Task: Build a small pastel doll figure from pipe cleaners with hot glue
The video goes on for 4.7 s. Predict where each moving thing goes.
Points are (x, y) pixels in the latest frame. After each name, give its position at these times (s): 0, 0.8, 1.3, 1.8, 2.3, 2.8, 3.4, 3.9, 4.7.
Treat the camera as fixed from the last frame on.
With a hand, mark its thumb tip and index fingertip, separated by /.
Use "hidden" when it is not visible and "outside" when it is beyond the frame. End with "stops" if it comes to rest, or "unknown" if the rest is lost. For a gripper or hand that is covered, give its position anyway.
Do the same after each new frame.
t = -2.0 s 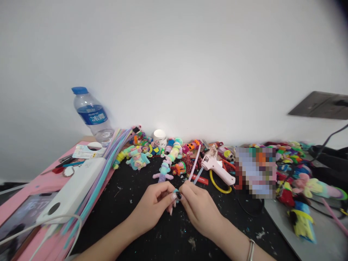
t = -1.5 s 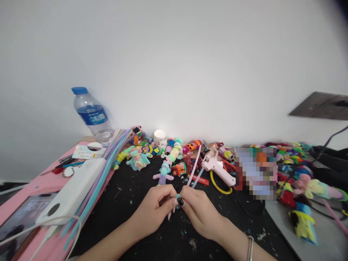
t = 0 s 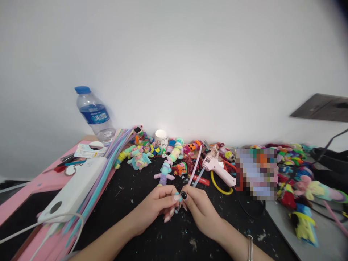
small blue pipe cleaner coil: (180, 198) (179, 198) (180, 199) (180, 202) (179, 206) (181, 201) (180, 198) (180, 197) (180, 201)
left hand: (182, 196)/(176, 207) (182, 196)/(178, 204) (182, 201)/(179, 208) (180, 201)/(175, 207) (183, 204)/(178, 210) (185, 203)/(180, 209) (184, 200)/(180, 207) stops
right hand: (183, 194)/(186, 208) (181, 192)/(184, 205) (179, 193)/(185, 208) (183, 202)/(181, 208) (183, 204)/(185, 215) (182, 195)/(192, 209) (183, 191)/(191, 205) (182, 192)/(190, 205) (180, 194)/(186, 210)

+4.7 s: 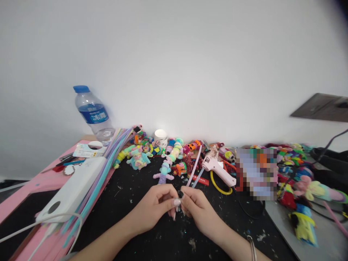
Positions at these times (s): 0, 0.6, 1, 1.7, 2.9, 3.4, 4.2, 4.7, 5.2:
small blue pipe cleaner coil: (179, 201) (183, 189) (179, 197) (179, 193) (180, 199) (180, 197) (181, 195) (190, 188) (184, 187)
left hand: (182, 200)/(178, 207) (170, 180)/(167, 197) (176, 189)/(172, 208) (179, 194)/(179, 201) (182, 198)/(181, 211) (182, 196)/(182, 210) (183, 196)/(183, 207) (159, 172)/(160, 169) (164, 182)/(161, 179)
right hand: (179, 194)/(185, 210) (188, 187)/(189, 203) (184, 194)/(187, 208) (184, 191)/(186, 201) (181, 195)/(184, 209) (183, 193)/(187, 207) (184, 191)/(190, 206) (192, 186)/(196, 200) (188, 184)/(187, 190)

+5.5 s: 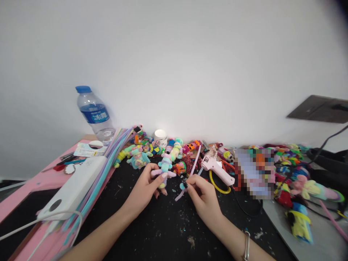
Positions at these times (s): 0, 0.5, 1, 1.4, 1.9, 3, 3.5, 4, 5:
small blue pipe cleaner coil: (182, 186) (169, 206) (172, 205) stops
pastel pipe cleaner doll with pink arms: (164, 170) (151, 159) (142, 153) (155, 159) (174, 176) (176, 180) (176, 183) (175, 185) (174, 197)
pale pink pipe cleaner: (192, 172) (192, 172) (192, 172) (194, 169) (202, 167) (200, 167) (200, 167) (200, 167) (199, 169)
left hand: (166, 173)/(161, 173) (156, 165)/(151, 161) (147, 162)/(141, 157) (158, 167)/(154, 162) (174, 183)/(172, 178) (179, 191)/(177, 185) (178, 191)/(176, 188) (180, 196)/(180, 189) (172, 211)/(181, 196)
right hand: (187, 185)/(186, 192) (174, 201)/(172, 202) (197, 175)/(191, 172) (186, 187)/(182, 187) (195, 191)/(187, 190) (185, 190)/(185, 199) (186, 192)/(185, 200) (188, 194)/(187, 203) (182, 199)/(184, 209)

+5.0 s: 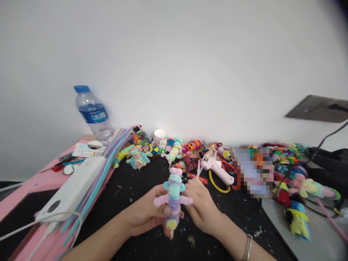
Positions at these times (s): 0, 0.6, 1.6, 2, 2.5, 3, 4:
pastel pipe cleaner doll with pink arms: (174, 197) (165, 166) (171, 170) (165, 165) (162, 162) (165, 162) (167, 162)
pale pink pipe cleaner: (198, 169) (184, 180) (191, 165) (196, 163) stops
pink hot glue gun: (215, 165) (215, 165) (215, 165) (211, 160) (222, 153) (199, 176) (196, 179)
left hand: (172, 211)/(181, 195) (168, 180)/(167, 170) (173, 182)/(176, 171) (167, 176)/(168, 170) (164, 173)/(166, 165) (167, 174)/(166, 163) (169, 178)/(168, 166)
right hand: (182, 199)/(184, 208) (195, 180)/(186, 180) (193, 186)/(180, 175) (215, 170)/(218, 155) (223, 161)/(226, 153) (197, 184)/(197, 186) (194, 186)/(197, 190)

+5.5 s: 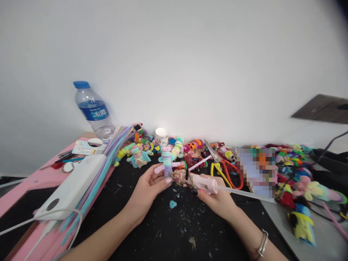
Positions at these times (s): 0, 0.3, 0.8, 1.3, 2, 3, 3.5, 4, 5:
pastel pipe cleaner doll with pink arms: (167, 162) (166, 162) (166, 162) (166, 161) (157, 155) (165, 160) (171, 164) (178, 175) (181, 177)
pale pink pipe cleaner: (198, 164) (198, 164) (198, 164) (198, 164) (198, 164) (174, 191) (186, 185) (186, 192) (186, 191)
pink hot glue gun: (198, 181) (198, 179) (199, 179) (200, 178) (211, 160) (217, 160) stops
left hand: (172, 178)/(170, 166) (172, 177)/(169, 165) (170, 176)/(170, 166) (170, 177)/(169, 166) (164, 170)/(159, 162) (169, 176)/(167, 166) (175, 182)/(174, 171) (181, 194)/(178, 178) (183, 197)/(181, 181)
right hand: (195, 188)/(200, 193) (196, 187)/(200, 192) (196, 186)/(199, 191) (197, 186)/(199, 191) (211, 170)/(211, 160) (184, 193)/(176, 186) (197, 187)/(190, 189) (192, 187)/(194, 198) (192, 186)/(194, 194)

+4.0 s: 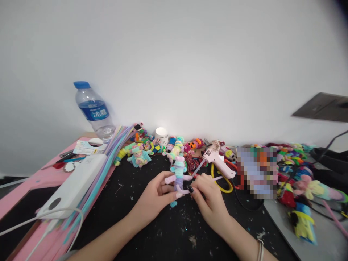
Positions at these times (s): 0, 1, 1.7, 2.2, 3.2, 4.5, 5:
pastel pipe cleaner doll with pink arms: (179, 175) (181, 176) (185, 178) (184, 179) (180, 177) stops
pale pink pipe cleaner: (186, 191) (186, 191) (188, 190) (188, 191) (217, 177) (196, 186) (196, 187)
left hand: (182, 193)/(179, 177) (184, 196)/(181, 180) (181, 190)/(182, 179) (179, 186)/(182, 181) (174, 188)/(178, 181) (175, 186)/(179, 179) (179, 190)/(183, 181)
right hand: (193, 186)/(194, 197) (192, 185)/(195, 193) (193, 183)/(198, 195) (192, 185)/(200, 198) (194, 183)/(195, 193) (191, 185)/(188, 186) (189, 186)/(188, 190)

